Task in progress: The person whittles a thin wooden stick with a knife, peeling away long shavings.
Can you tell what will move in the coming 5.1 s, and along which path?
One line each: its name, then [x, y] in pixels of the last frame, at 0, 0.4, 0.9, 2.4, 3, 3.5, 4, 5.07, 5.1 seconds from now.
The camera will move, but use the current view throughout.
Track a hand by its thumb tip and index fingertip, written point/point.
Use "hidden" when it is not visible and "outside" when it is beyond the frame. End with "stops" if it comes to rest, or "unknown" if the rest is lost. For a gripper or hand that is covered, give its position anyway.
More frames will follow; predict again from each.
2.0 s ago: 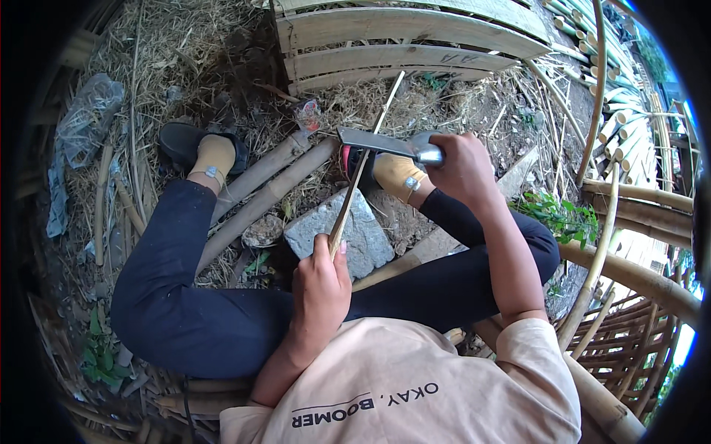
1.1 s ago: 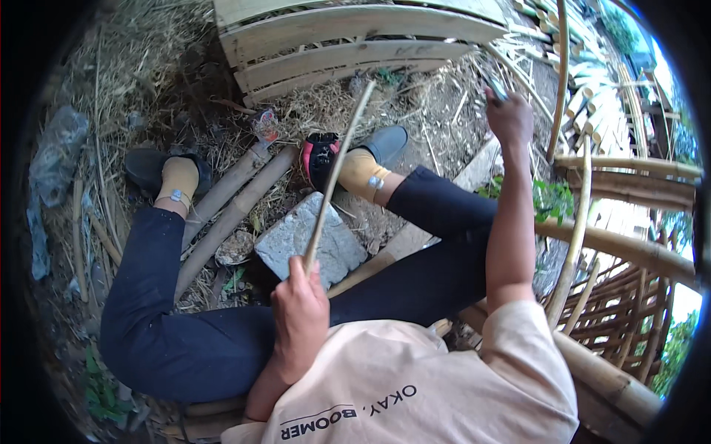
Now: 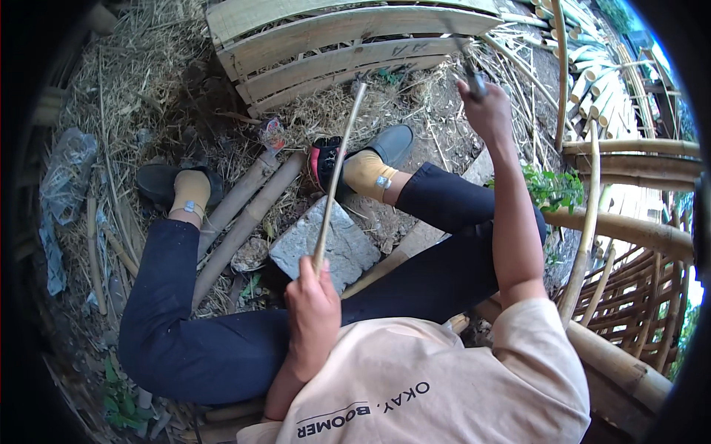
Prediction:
thin bamboo stick: [330, 206] [325, 211] [333, 213] [323, 210] [290, 213] [310, 206] [305, 213] stops
knife with metal handle: [471, 71] [367, 144] [368, 146] [489, 68] [320, 185] [333, 183] [340, 147] [325, 188] [324, 188]
left hand: [328, 263]/[323, 268] [327, 257]/[322, 269] [331, 266]/[325, 269] [325, 260]/[321, 269] [300, 239]/[302, 252] [319, 215]/[314, 221] [316, 222]/[309, 236] [315, 212]/[308, 219] [316, 212]/[308, 218]
right hand: [457, 86]/[465, 100] [400, 149]/[401, 142] [397, 137]/[404, 138] [464, 90]/[475, 107] [370, 190]/[366, 180] [374, 186]/[377, 179] [381, 143]/[380, 139] [366, 187]/[366, 180] [366, 188]/[366, 180]

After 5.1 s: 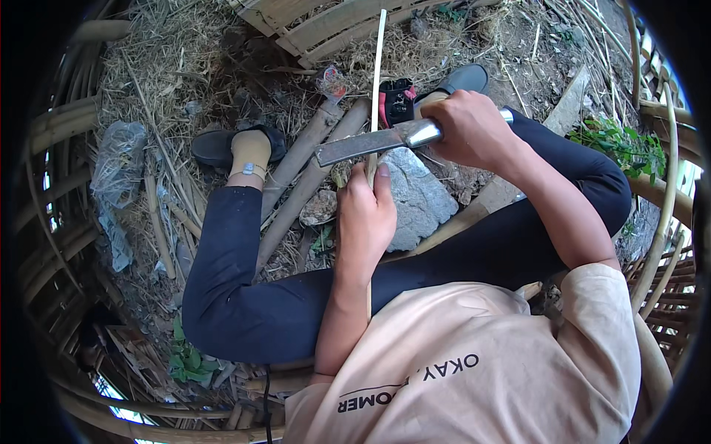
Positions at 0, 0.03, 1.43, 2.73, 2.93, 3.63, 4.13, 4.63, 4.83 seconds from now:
thin bamboo stick: [371, 164] [371, 164] [373, 165] [378, 167] [369, 168] [393, 177] [367, 171] [371, 179] [392, 180]
knife with metal handle: [391, 138] [391, 138] [396, 130] [500, 32] [403, 122] [448, 40] [393, 127] [399, 119] [457, 25]
left hand: [381, 166]/[374, 173] [382, 166]/[375, 172] [381, 175]/[382, 194] [392, 179]/[390, 200] [381, 175]/[381, 195] [399, 193]/[393, 206] [379, 178]/[375, 192] [382, 190]/[376, 200] [398, 190]/[392, 201]
right hand: [438, 135]/[437, 127] [438, 136]/[437, 128] [434, 133]/[435, 126] [486, 43]/[505, 57] [446, 117]/[443, 105] [473, 60]/[470, 52] [433, 127]/[431, 118] [445, 101]/[439, 94] [483, 43]/[483, 37]

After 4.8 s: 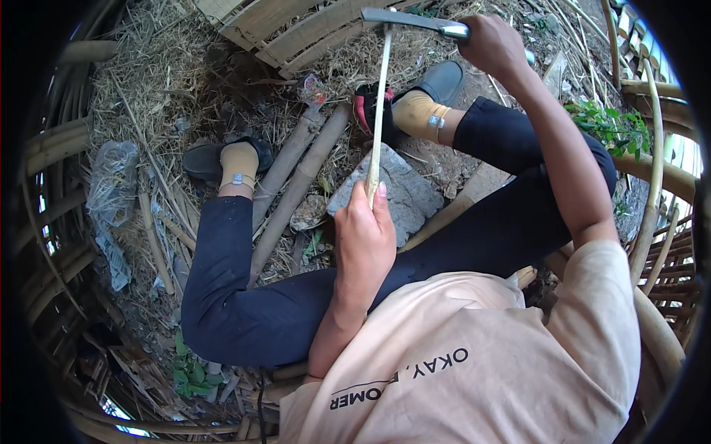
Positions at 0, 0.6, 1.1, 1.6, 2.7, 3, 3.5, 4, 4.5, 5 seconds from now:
thin bamboo stick: [373, 175] [358, 172] [373, 170] [350, 169] [351, 172] [343, 167] [359, 169] [360, 166] [346, 162] [360, 168]
knife with metal handle: [428, 23] [373, 139] [411, 53] [370, 133] [377, 111] [420, 37] [375, 143] [394, 78] [383, 123] [385, 134]
left hand: [379, 184]/[375, 196] [368, 175]/[366, 188] [381, 178]/[377, 196] [363, 174]/[362, 192] [361, 184]/[356, 197] [356, 177]/[356, 196] [369, 188]/[372, 209] [375, 192]/[376, 215] [352, 179]/[367, 201] [363, 182]/[381, 204]
right hand: [454, 38]/[454, 32] [415, 126]/[414, 120] [421, 75]/[436, 75] [403, 139]/[413, 125] [420, 88]/[413, 81] [445, 54]/[439, 47] [405, 128]/[412, 120] [430, 64]/[429, 58] [417, 114]/[417, 105] [401, 111]/[410, 104]

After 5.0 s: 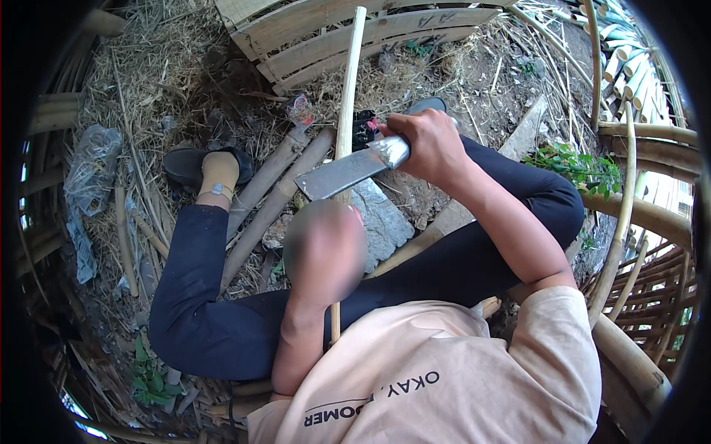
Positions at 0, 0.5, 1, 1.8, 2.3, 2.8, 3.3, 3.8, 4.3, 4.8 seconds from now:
thin bamboo stick: [342, 194] [362, 193] [337, 188] [339, 196] [333, 191] [331, 202] [336, 192] [329, 186] [318, 191] [335, 202]
knife with metal handle: [367, 163] [429, 42] [364, 157] [372, 118] [364, 144] [352, 172] [382, 107] [358, 134] [339, 182] [347, 191]
left hand: [345, 207]/[359, 230] [364, 221]/[377, 243] [339, 203]/[356, 211] [347, 215]/[352, 227] [344, 204]/[349, 214] [341, 211]/[345, 220] [344, 206]/[348, 223] [334, 204]/[341, 212] [333, 202]/[342, 210] [343, 212]/[340, 203]
right hand: [385, 143]/[394, 137] [439, 63]/[439, 53] [398, 151]/[399, 141] [405, 113]/[402, 101] [391, 150]/[395, 142] [387, 150]/[385, 143] [393, 116]/[406, 117] [382, 160]/[393, 151] [381, 195]/[390, 180] [391, 190]/[389, 181]

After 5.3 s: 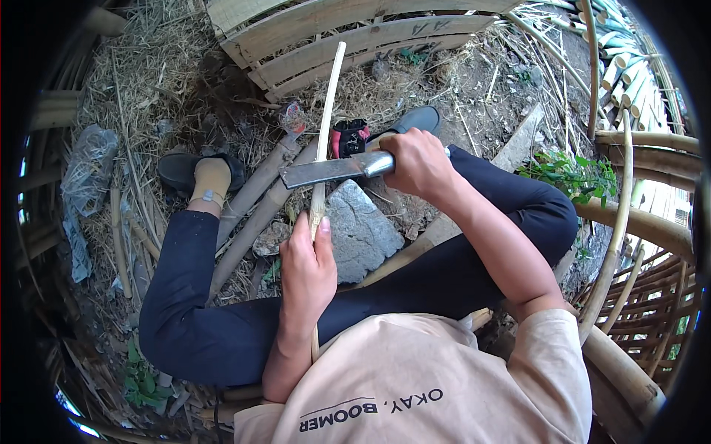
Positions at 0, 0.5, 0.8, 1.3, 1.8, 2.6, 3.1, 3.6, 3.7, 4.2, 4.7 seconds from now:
thin bamboo stick: [318, 205] [322, 208] [326, 210] [306, 210] [318, 212] [321, 207] [339, 214] [320, 213] [321, 212] stops
knife with metal handle: [350, 168] [356, 166] [430, 58] [334, 191] [406, 70] [352, 173] [382, 116] [357, 152] [357, 162] [369, 129] [386, 103]
left hand: [325, 219]/[322, 230] [332, 224]/[327, 235] [329, 227]/[327, 237] [316, 214]/[314, 212] [327, 222]/[323, 225] [330, 216]/[323, 214] [343, 229]/[335, 230] [330, 214]/[327, 223] [331, 214]/[327, 222] [330, 227]/[323, 230] [333, 221]/[326, 227]
right hand: [391, 170]/[389, 159] [395, 160]/[388, 147] [447, 88]/[450, 87] [369, 194]/[376, 185] [425, 103]/[428, 100] [375, 183]/[379, 175] [404, 129]/[407, 126] [372, 171]/[379, 161] [380, 173]/[380, 164] [405, 133]/[400, 127] [413, 117]/[413, 107]

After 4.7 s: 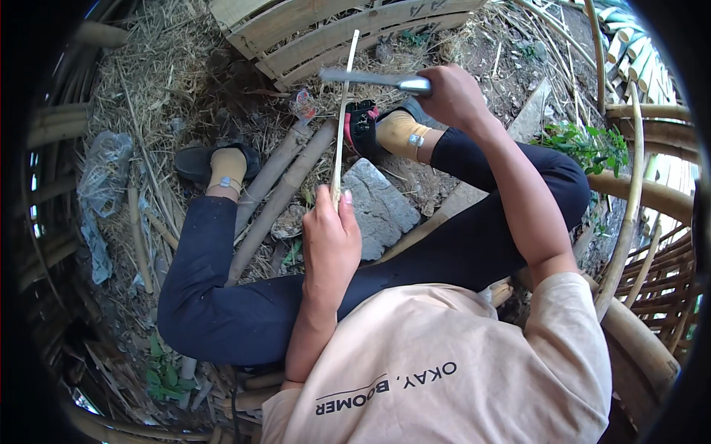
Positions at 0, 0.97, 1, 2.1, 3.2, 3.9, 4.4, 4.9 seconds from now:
thin bamboo stick: [337, 189] [348, 185] [345, 185] [285, 206] [295, 167] [300, 179] [307, 179] [311, 174]
knife with metal handle: [389, 80] [439, 37] [434, 38] [297, 192] [334, 142] [330, 151] [342, 157] [403, 49]
left hand: [344, 193]/[338, 200] [355, 191]/[350, 195] [353, 192]/[348, 197] [286, 215]/[301, 218] [296, 175]/[314, 181] [309, 189]/[309, 187] [320, 186]/[315, 195] [329, 185]/[324, 197]
right hand: [416, 91]/[415, 82] [443, 61]/[450, 61] [439, 61]/[447, 60] [380, 181]/[389, 175] [379, 154]/[398, 139] [384, 152]/[383, 138] [391, 151]/[394, 145] [427, 70]/[430, 63]

